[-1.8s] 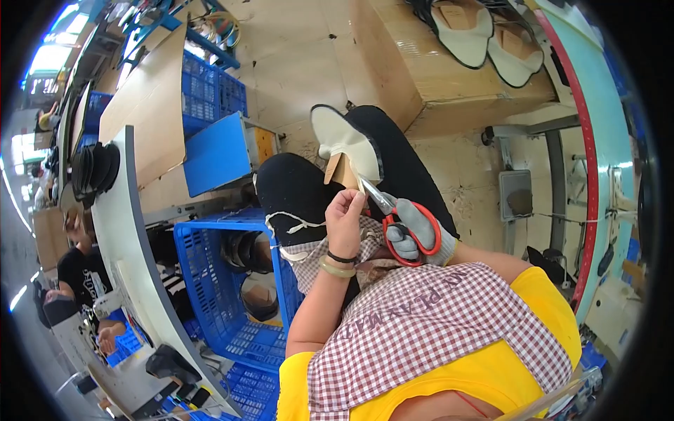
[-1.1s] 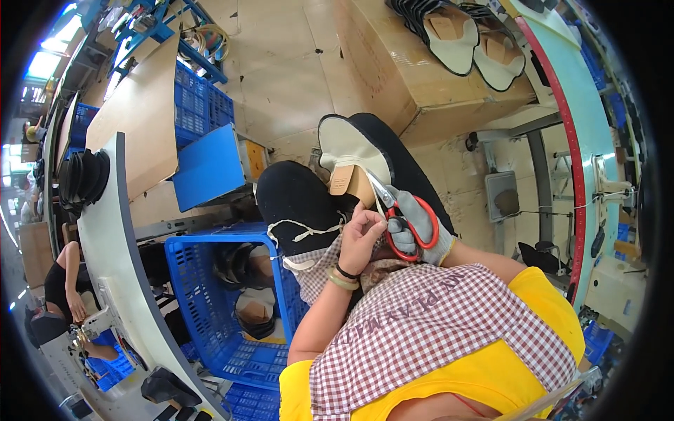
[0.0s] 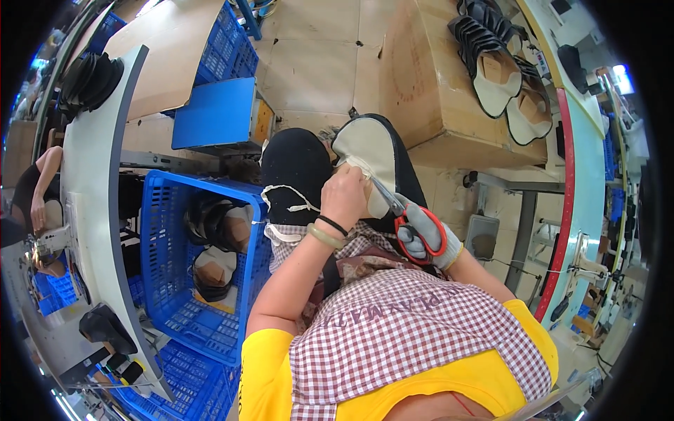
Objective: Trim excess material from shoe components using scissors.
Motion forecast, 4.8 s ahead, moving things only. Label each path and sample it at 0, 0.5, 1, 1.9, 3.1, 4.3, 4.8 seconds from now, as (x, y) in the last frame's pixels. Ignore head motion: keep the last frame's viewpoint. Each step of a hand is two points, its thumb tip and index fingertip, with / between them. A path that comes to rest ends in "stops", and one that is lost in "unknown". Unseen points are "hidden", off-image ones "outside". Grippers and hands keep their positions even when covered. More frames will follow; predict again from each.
red-handled scissors: (402, 213) (411, 202) (410, 198) (407, 197) (407, 194) (406, 183) (404, 182)
cream and black shoe upper: (365, 161) (368, 167) (371, 167) (382, 165) (393, 170) (388, 188) (386, 187)
left hand: (364, 181)/(359, 179) (377, 191)/(373, 196) (380, 195)/(377, 195) (388, 223)/(387, 220) (373, 170)/(369, 170) (382, 200)/(381, 200) (369, 174)/(365, 176)
right hand: (412, 206)/(394, 199) (420, 194)/(401, 193) (415, 194)/(401, 191) (414, 195)/(403, 193) (409, 196)/(401, 199) (407, 185)/(407, 194) (405, 184)/(400, 190)

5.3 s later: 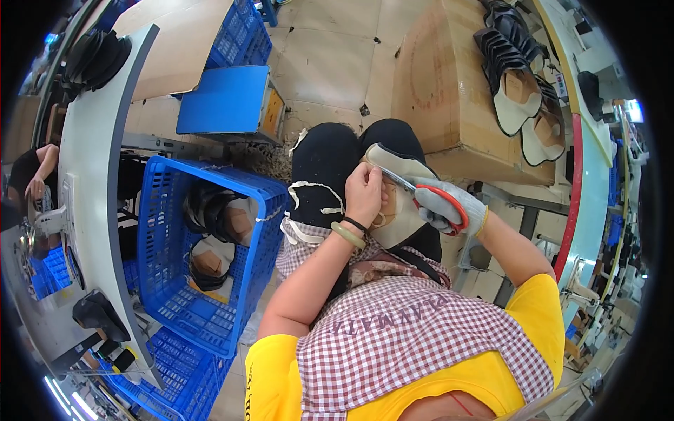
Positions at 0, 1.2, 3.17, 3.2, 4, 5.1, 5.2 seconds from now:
red-handled scissors: (417, 191) (394, 192) (420, 210) (421, 208) (470, 198) (518, 134) (515, 125)
cream and black shoe upper: (398, 195) (395, 183) (380, 178) (380, 178) (421, 236) (507, 102) (500, 99)
left hand: (378, 167)/(382, 179) (361, 157)/(358, 166) (324, 181)/(324, 165) (344, 185)/(346, 169) (405, 213)/(428, 215) (179, 217)/(177, 213) (184, 243)/(180, 240)
right hand: (418, 194)/(413, 199) (390, 192)/(381, 184) (436, 205)/(412, 211) (437, 207)/(413, 210) (449, 202)/(403, 191) (519, 131)/(522, 137) (515, 123)/(521, 128)

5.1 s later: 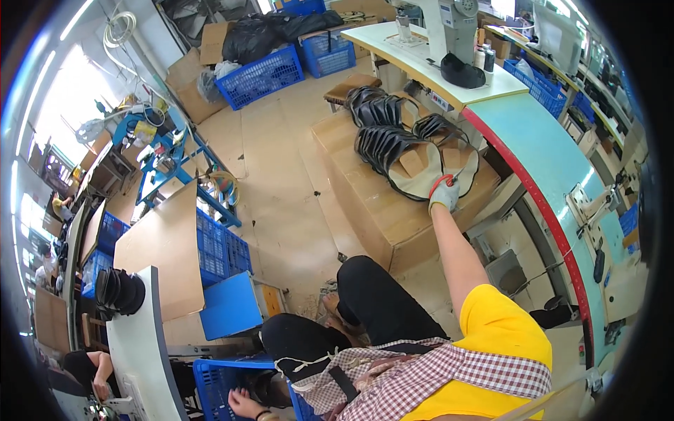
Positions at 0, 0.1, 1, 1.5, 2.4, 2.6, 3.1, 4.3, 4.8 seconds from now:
red-handled scissors: (447, 180) (439, 176) (471, 147) (298, 299) (343, 247) (332, 251) (380, 258) (367, 317) (367, 327)
cream and black shoe upper: (417, 168) (411, 172) (440, 205) stops
cream and black shoe upper: hidden hidden (286, 382) (241, 383) (351, 296) (340, 300) (319, 292) (323, 291) (329, 286)
left hand: (231, 391)/(228, 389) (244, 410)/(240, 409) (283, 389)/(274, 388) (253, 410)/(235, 403) (345, 327)/(339, 320) (355, 328)/(337, 316) (326, 306)/(315, 299) (329, 317)/(328, 317) (334, 317)/(336, 317)
right hand: (444, 177)/(452, 177) (437, 175)/(445, 173) (464, 142)/(472, 134) (294, 312)/(277, 292) (342, 246)/(345, 241) (329, 250)/(334, 246) (368, 262)/(373, 250) (371, 311)/(355, 315) (373, 318)/(357, 323)

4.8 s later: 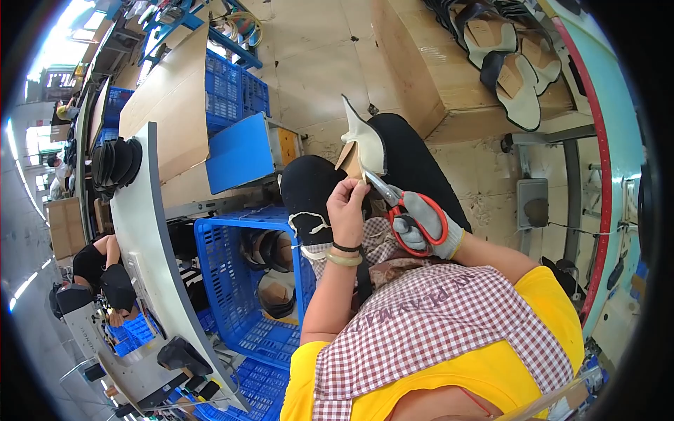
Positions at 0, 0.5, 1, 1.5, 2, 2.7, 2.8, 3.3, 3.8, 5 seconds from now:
red-handled scissors: (398, 204) (399, 204) (401, 199) (410, 209) (416, 214) (410, 207) (410, 208) (414, 206) (422, 195) (429, 181)
cream and black shoe upper: (361, 143) (364, 150) (366, 153) (368, 157) (379, 146) stops
left hand: (359, 182)/(362, 183) (384, 196)/(386, 197) (390, 224)/(388, 223) (365, 192)/(363, 185) (387, 166)/(384, 167) (386, 165)/(384, 166) (390, 166)/(387, 165) (389, 167)/(386, 169) (386, 168)/(383, 171) (392, 172)/(389, 174)
right hand: (408, 196)/(386, 195) (407, 197)/(389, 195) (407, 190)/(396, 185) (408, 214)/(403, 195) (423, 210)/(413, 203) (414, 205)/(408, 194) (413, 208)/(407, 194) (415, 204)/(408, 193) (418, 199)/(413, 184) (426, 181)/(420, 171)

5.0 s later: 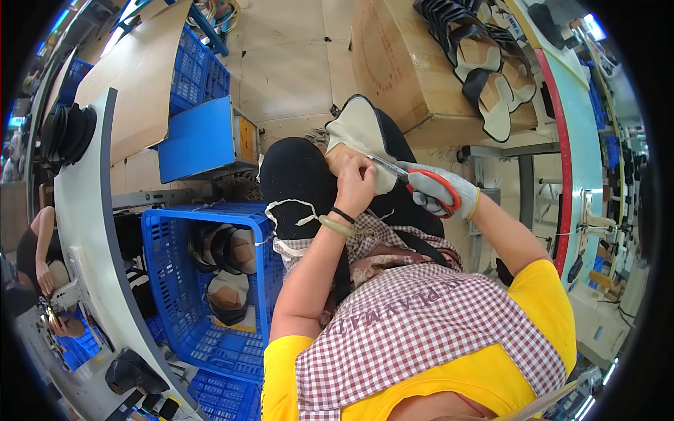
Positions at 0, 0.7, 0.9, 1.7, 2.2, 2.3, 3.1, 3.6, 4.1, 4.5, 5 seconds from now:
red-handled scissors: (411, 178) (410, 179) (409, 180) (391, 170) (384, 165) (389, 178) (395, 196) (406, 199) (412, 203) (405, 195) (404, 185)
cream and black shoe upper: (359, 140) (357, 146) (357, 145) (358, 142) (364, 143) (370, 144) (374, 172) (379, 172) stops
left hand: (371, 168)/(368, 169) (367, 161)/(363, 167) (369, 164)/(365, 170) (380, 174)/(377, 177) (364, 173)/(361, 181) (374, 191)/(370, 196) (349, 166)/(331, 156) (355, 168)/(354, 172) (366, 178)/(364, 178) (363, 179)/(363, 181) (362, 171)/(366, 180)
right hand: (411, 177)/(401, 169) (412, 177)/(399, 173) (409, 179)/(399, 174) (384, 159)/(388, 173) (383, 151)/(386, 171) (398, 166)/(392, 185) (398, 190)/(386, 190) (414, 197)/(397, 187) (420, 204)/(403, 196) (410, 198)/(395, 184) (405, 188)/(398, 190)

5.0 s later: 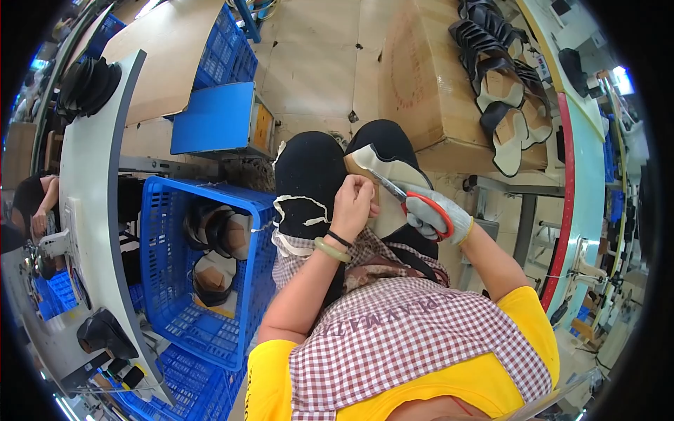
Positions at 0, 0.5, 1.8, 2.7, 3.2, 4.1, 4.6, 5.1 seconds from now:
red-handled scissors: (406, 200) (402, 195) (382, 186) (372, 199) (403, 229) (421, 232) (419, 216) (451, 200)
cream and black shoe upper: (385, 186) (386, 185) (371, 184) (344, 157) (372, 163) (390, 161) (388, 159) (372, 163)
left hand: (368, 180)/(371, 189) (370, 173)/(371, 182) (347, 159)/(343, 164) (332, 186)/(334, 190) (375, 224)/(375, 226) (389, 195)/(382, 200) (394, 202)/(388, 202) (320, 180)/(327, 151)
right hand: (407, 203)/(400, 204) (401, 200)/(396, 201) (381, 185)/(374, 177) (389, 195)/(356, 191) (424, 228)/(386, 213) (432, 234)/(412, 217) (430, 218)/(407, 205) (444, 208)/(435, 190)

